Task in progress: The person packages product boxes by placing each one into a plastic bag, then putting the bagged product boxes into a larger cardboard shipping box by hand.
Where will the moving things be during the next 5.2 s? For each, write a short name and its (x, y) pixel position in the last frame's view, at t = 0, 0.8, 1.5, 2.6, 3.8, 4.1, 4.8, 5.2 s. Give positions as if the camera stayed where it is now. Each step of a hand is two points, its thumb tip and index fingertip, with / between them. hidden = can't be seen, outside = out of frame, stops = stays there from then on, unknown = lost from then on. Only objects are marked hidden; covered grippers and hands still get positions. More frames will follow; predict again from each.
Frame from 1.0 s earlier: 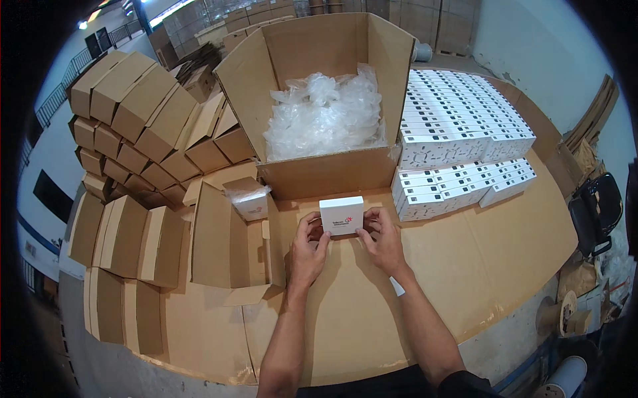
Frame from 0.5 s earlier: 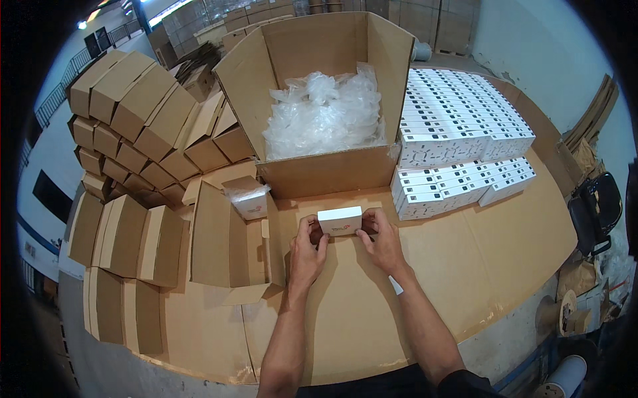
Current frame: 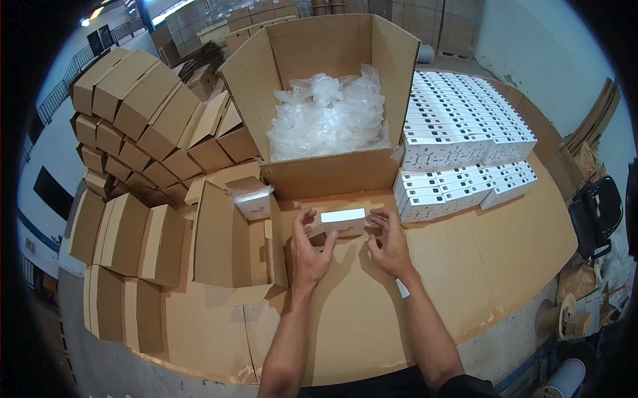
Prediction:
clear plastic bag: hidden hidden (307, 62) (343, 246) (358, 251) (358, 255) (352, 263) (353, 264)
left hand: (332, 233)/(315, 214) (315, 98)/(306, 88) (304, 64)/(301, 67) (331, 241)/(338, 239) (344, 259)/(339, 249) (328, 253)/(329, 245) (314, 246)/(311, 245) (345, 263)/(346, 253)
right hand: (373, 234)/(377, 216) (378, 236)/(378, 227) (378, 237)/(378, 226) (387, 229)/(379, 226) (384, 228)/(381, 233) (388, 228)/(386, 234) (380, 232)/(374, 244) (385, 229)/(376, 237)

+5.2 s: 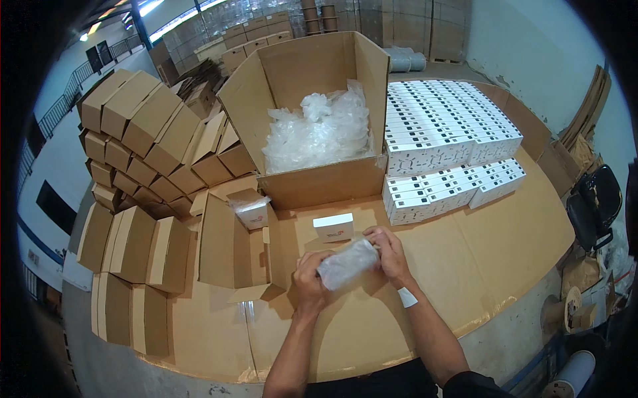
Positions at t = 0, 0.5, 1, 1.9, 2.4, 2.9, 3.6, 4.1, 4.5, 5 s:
clear plastic bag: (348, 265) (354, 261) (345, 266) (346, 269) (346, 270) (343, 271) (341, 263) (342, 262) (342, 255) (340, 255)
left hand: (340, 263)/(340, 254) (348, 263)/(347, 263) (338, 258)/(340, 259) (348, 259)/(338, 250) (346, 260)/(337, 250) (344, 259)/(336, 250) (357, 269)/(345, 254) (358, 270)/(349, 259) (350, 267)/(339, 256) (349, 267)/(338, 256)
right hand: (376, 231)/(369, 239) (375, 233)/(370, 232) (372, 235)/(369, 240) (359, 251)/(359, 241) (361, 249)/(363, 245) (359, 257)/(359, 251) (350, 257)/(349, 251) (345, 248)/(346, 243) (365, 223)/(361, 208) (358, 226)/(355, 214)

